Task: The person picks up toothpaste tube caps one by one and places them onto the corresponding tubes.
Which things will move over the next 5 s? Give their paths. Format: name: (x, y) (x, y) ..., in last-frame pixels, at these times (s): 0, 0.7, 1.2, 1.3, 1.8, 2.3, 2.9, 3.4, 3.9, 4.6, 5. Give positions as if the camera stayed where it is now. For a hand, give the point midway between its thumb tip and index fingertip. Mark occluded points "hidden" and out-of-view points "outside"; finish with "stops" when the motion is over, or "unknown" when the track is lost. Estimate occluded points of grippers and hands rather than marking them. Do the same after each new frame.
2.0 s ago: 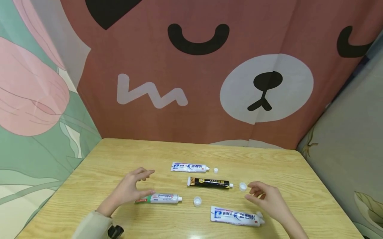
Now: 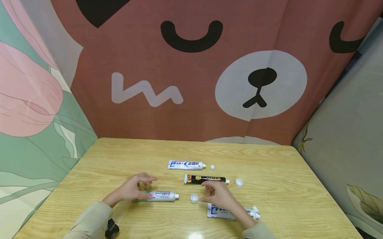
green and white toothpaste tube: (154, 196) (154, 196) (154, 196) (154, 196) (154, 196) (156, 196) (156, 195) (156, 192) (159, 191) stops
wide white toothpaste cap: (194, 198) (194, 198) (194, 197) (194, 198) (195, 198) (194, 198) (196, 195) (197, 194) (195, 191) (189, 188) (187, 188)
left hand: (156, 189) (157, 190) (157, 191) (158, 191) (156, 197) (154, 198) (155, 197) (154, 194) (157, 193) stops
right hand: (202, 193) (196, 198) (194, 201) (194, 201) (194, 202) (194, 202) (195, 199) (195, 197) (194, 193) (188, 191) (186, 191)

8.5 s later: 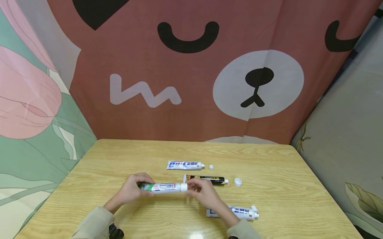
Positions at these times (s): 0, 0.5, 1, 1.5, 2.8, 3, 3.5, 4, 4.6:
green and white toothpaste tube: (159, 188) (160, 189) (161, 189) (161, 189) (161, 188) (162, 188) (162, 190) (162, 193) (164, 194)
left hand: (156, 190) (157, 190) (158, 190) (158, 190) (159, 190) (159, 190) (159, 192) (161, 195) (161, 197)

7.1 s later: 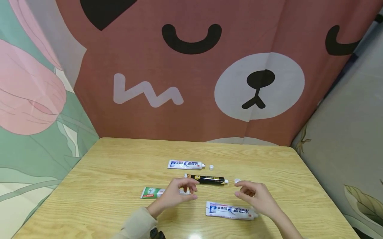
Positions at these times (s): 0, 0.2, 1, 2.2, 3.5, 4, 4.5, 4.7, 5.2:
small white toothpaste cap: (253, 208) (253, 208) (253, 208) (259, 212) (261, 206) (262, 206) stops
left hand: (200, 191) (205, 192) (217, 196) (228, 207) (226, 214) (226, 215) (227, 215) (228, 215) (228, 211)
right hand: (236, 191) (244, 190) (255, 207) (257, 215) (259, 207) (260, 208) stops

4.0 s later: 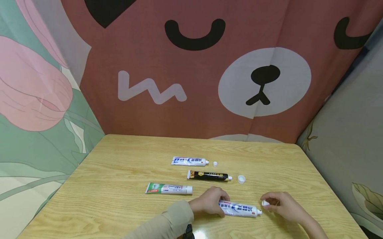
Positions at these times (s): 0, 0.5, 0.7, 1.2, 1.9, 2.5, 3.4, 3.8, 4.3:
left hand: (229, 211) (230, 212) (231, 211) (231, 208) (233, 205) stops
right hand: (263, 205) (264, 208) (265, 209) (266, 206) (266, 205) (267, 205) (270, 204) (271, 208) (269, 204)

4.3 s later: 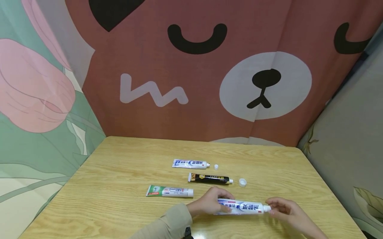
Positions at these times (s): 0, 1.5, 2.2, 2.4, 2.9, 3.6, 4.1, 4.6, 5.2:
left hand: (235, 208) (237, 207) (237, 208) (237, 209) (237, 209) (231, 211) (228, 211) (225, 200) (221, 181)
right hand: (270, 207) (272, 210) (272, 212) (272, 212) (271, 209) (272, 210) (269, 215) (269, 215) (265, 196)

